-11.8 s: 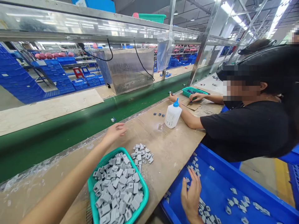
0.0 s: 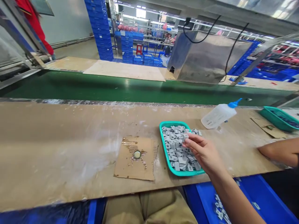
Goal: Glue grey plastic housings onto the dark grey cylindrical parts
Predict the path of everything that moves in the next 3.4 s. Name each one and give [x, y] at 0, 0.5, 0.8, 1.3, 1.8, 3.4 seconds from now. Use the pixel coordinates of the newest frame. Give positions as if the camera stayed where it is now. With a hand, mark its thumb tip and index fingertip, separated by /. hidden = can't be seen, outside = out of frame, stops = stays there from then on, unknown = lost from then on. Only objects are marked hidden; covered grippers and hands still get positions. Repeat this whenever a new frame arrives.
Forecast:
grey plastic housing: [185, 138] [138, 151] [136, 156] [141, 149] [145, 157] [154, 168]
dark grey cylindrical part: hidden [134, 180] [136, 180] [142, 169] [152, 162] [155, 178]
right hand: [186, 140]/[185, 136] [140, 155]/[136, 150] [139, 157]/[135, 154] [139, 151]/[139, 147] [141, 161]/[141, 155] [146, 167]/[149, 169]

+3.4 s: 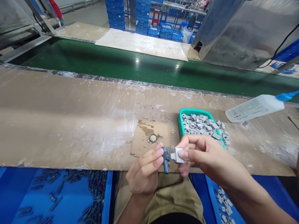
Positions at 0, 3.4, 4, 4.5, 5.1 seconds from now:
grey plastic housing: [178, 155] [218, 84] stops
dark grey cylindrical part: [166, 160] [218, 86] stops
grey plastic housing: hidden hidden [182, 128] [153, 139] [158, 133]
dark grey cylindrical part: hidden hidden [100, 185] [147, 166] [149, 157]
right hand: [176, 154]/[178, 156] [208, 134]/[203, 124] [183, 130]/[177, 121] [157, 139]/[151, 138] [160, 135]/[156, 129]

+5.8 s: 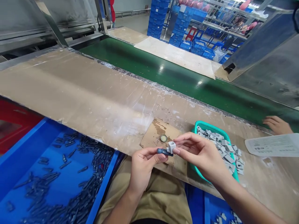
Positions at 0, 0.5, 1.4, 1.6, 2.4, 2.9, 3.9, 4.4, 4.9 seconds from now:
grey plastic housing: [171, 147] [169, 150] [217, 135] [217, 140] [204, 154] [194, 169] [229, 168] [235, 169] [230, 174]
dark grey cylindrical part: [164, 152] [165, 155] [165, 158] [165, 158] [175, 159] [183, 165] [213, 161] [208, 163] [204, 164]
left hand: [165, 152]/[163, 149] [166, 154]/[164, 151] [130, 163]/[122, 160] [160, 167]/[158, 160] [175, 164]/[172, 161] [178, 171]/[181, 171] [205, 167]/[214, 167] unknown
right hand: [175, 150]/[175, 142] [172, 154]/[180, 149] [216, 136]/[222, 136] [218, 139]/[224, 139] [206, 155]/[211, 152] [197, 174]/[203, 166] [234, 172]/[230, 162] [244, 185]/[232, 165] [233, 187]/[230, 169]

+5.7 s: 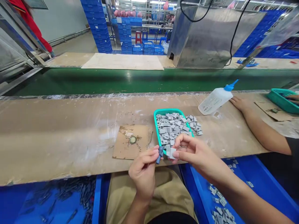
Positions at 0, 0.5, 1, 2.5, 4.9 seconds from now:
grey plastic housing: [171, 153] [173, 161] [167, 149] [164, 149] [182, 89]
dark grey cylindrical part: [160, 154] [161, 152] [162, 150] [163, 154] [180, 90]
right hand: [173, 154]/[178, 149] [171, 161]/[176, 154] [167, 149]/[168, 140] [167, 161]/[162, 142] unknown

